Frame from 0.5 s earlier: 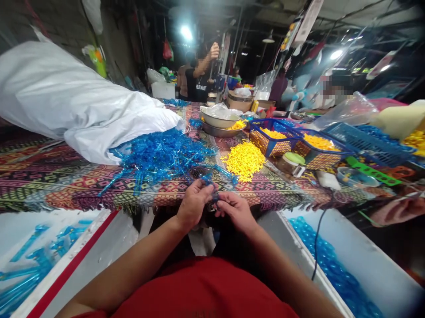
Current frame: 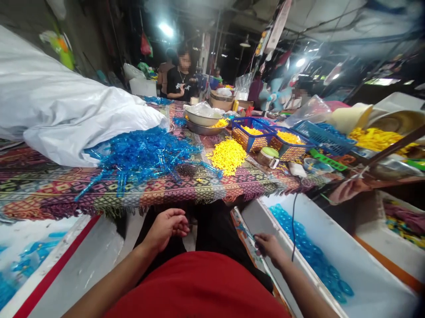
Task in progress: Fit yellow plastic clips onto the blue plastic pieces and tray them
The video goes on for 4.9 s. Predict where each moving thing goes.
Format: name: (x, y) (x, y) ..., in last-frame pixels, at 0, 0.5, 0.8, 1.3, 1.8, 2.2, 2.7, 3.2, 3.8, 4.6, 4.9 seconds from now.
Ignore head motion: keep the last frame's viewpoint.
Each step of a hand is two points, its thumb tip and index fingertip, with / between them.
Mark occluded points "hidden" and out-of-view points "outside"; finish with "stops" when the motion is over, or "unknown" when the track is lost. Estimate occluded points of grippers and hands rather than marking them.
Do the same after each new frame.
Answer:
translucent blue plastic shell half: (211, 169) (211, 169) (211, 169) (211, 169) (213, 172) (208, 186) (196, 210) (193, 211) stops
translucent blue plastic shell half: (211, 168) (211, 168) (211, 168) (211, 168) (214, 171) (208, 185) (197, 209) (194, 210) stops
small yellow plastic clip: hidden hidden hidden hidden hidden (212, 181) (201, 198) stops
left hand: (186, 216)/(184, 214) (176, 226)/(175, 223) (180, 228)/(179, 226) (180, 226)/(181, 223) (186, 192)/(187, 190) (194, 196)/(196, 194) (196, 211)/(201, 208) (193, 213)/(198, 210) (194, 222)/(201, 209) (193, 221)/(201, 211) (194, 223)/(200, 213)
right hand: (251, 236)/(253, 241) (235, 200)/(235, 201) (240, 220)/(243, 223) (220, 177)/(221, 173) (230, 172)/(230, 167) (226, 183)/(227, 175) (217, 196)/(217, 186) (212, 196)/(211, 187) (210, 195)/(207, 190) (210, 196)/(210, 184) (210, 197)/(209, 186)

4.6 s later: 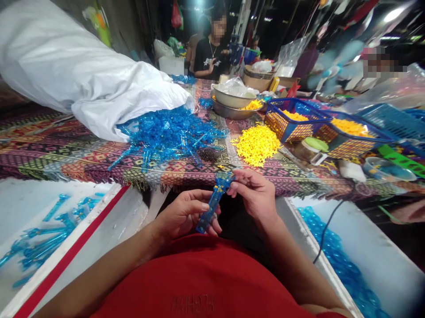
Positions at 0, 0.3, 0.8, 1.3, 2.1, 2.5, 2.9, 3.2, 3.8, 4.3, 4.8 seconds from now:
translucent blue plastic shell half: (214, 201) (214, 201) (199, 159) (182, 159) (185, 157) stops
translucent blue plastic shell half: (216, 200) (215, 200) (201, 158) (184, 158) (187, 154) stops
small yellow plastic clip: (220, 188) (219, 188) hidden hidden (186, 156) (186, 157) (186, 157) hidden hidden hidden hidden
left hand: (211, 209)/(221, 200) (211, 210)/(219, 202) (200, 174)/(196, 149) (184, 160)/(186, 155) (184, 164)/(185, 148) (184, 165)/(183, 147) (183, 167)/(181, 146) (184, 168)/(180, 144) (183, 167)/(183, 144) (183, 168)/(183, 146) (181, 166)/(183, 142)
right hand: (233, 185)/(235, 172) (232, 186)/(233, 173) (208, 162)/(204, 159) (190, 158)/(186, 154) (187, 159)/(189, 144) (186, 162)/(188, 144) (186, 162)/(187, 153) (187, 163)/(188, 162) stops

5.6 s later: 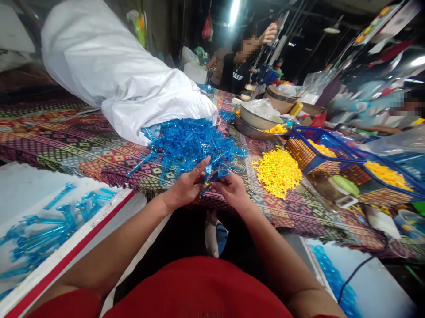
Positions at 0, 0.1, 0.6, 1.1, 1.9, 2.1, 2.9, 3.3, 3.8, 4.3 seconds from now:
translucent blue plastic shell half: (207, 176) (207, 176) (208, 179) (210, 179) (211, 180) (209, 177) (210, 193) (214, 212) (193, 215) (186, 215)
translucent blue plastic shell half: (214, 176) (214, 176) (212, 179) (213, 179) (218, 179) (220, 177) (243, 189) (267, 194) (267, 202) (267, 202)
left hand: (204, 186)/(207, 158) (204, 186)/(206, 157) (212, 176)/(202, 157) (212, 176)/(200, 154) (212, 187)/(216, 179) (211, 186)/(213, 178) (213, 192)/(215, 187) (220, 204)/(219, 207) (198, 207)/(198, 206) (191, 205)/(192, 205)
right hand: (212, 184)/(213, 181) (212, 184)/(214, 182) (213, 171)/(216, 171) (217, 172)/(219, 171) (216, 185)/(220, 186) (218, 184)/(222, 183) (247, 187)/(243, 179) (270, 199)/(264, 193) (235, 195)/(229, 194) (212, 185)/(207, 185)

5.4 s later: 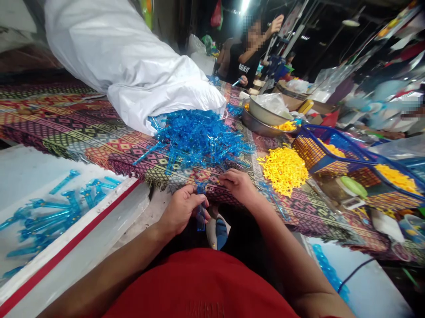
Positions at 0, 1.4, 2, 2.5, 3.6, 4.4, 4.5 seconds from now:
translucent blue plastic shell half: (201, 207) (191, 206) (199, 204) (205, 196) (208, 198) (210, 201) (211, 201)
small yellow plastic clip: hidden (200, 187) (204, 188) (207, 192) (208, 199) stops
left hand: (207, 196)/(205, 198) (200, 190)/(197, 199) (206, 191)/(203, 200) (210, 192)/(208, 201) (212, 202)/(210, 210) (213, 204)/(211, 211) (215, 204)/(211, 211)
right hand: (221, 181)/(218, 182) (216, 187)/(212, 187) (220, 186)/(217, 185) (221, 191)/(218, 191) (217, 198)/(212, 196) (219, 200)/(213, 199) (220, 201)/(214, 200)

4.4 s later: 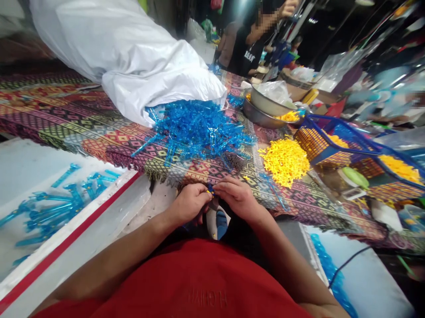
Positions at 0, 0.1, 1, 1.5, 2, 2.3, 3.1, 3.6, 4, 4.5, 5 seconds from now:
translucent blue plastic shell half: (209, 192) (210, 192) (217, 193) (217, 192) (216, 193) (217, 194) (212, 192) (209, 193) (207, 194) (205, 189) (199, 186)
small yellow plastic clip: (208, 192) (210, 192) (217, 195) (217, 193) (217, 195) (218, 198) (214, 185) hidden hidden hidden hidden
left hand: (213, 195)/(210, 202) (214, 195)/(211, 202) (219, 199)/(216, 206) (217, 197)/(218, 202) (218, 198)/(219, 203) (217, 200)/(220, 204) (219, 189)/(219, 193) (215, 185)/(218, 189) (213, 183)/(215, 186) (208, 184)/(211, 192) (201, 177)/(203, 186)
right hand: (218, 191)/(213, 190) (219, 192)/(213, 191) (224, 196)/(220, 197) (226, 190)/(222, 191) (224, 193)/(221, 191) (224, 194)/(222, 193) (221, 190)/(215, 189) (218, 190)/(212, 186) (217, 188)/(212, 188) (212, 186)/(208, 189) (203, 181)/(199, 184)

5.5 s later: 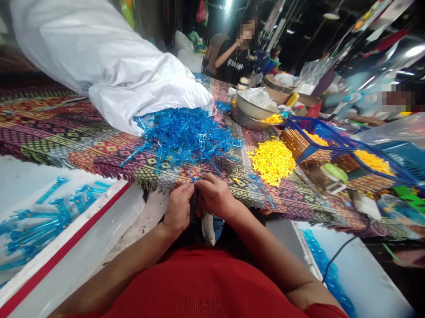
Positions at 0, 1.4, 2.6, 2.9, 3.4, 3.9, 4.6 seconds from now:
translucent blue plastic shell half: (194, 196) (195, 203) (196, 204) (200, 209) (204, 211) (205, 210) (208, 209)
translucent blue plastic shell half: (261, 188) (261, 188) (261, 188) (261, 188) (266, 185) (261, 186) (235, 208)
right hand: (201, 189)/(194, 188) (205, 191)/(197, 193) (201, 194)/(196, 192) (254, 183)/(251, 179) (265, 188)/(263, 183) (260, 188)/(257, 181) (240, 197)/(237, 190)

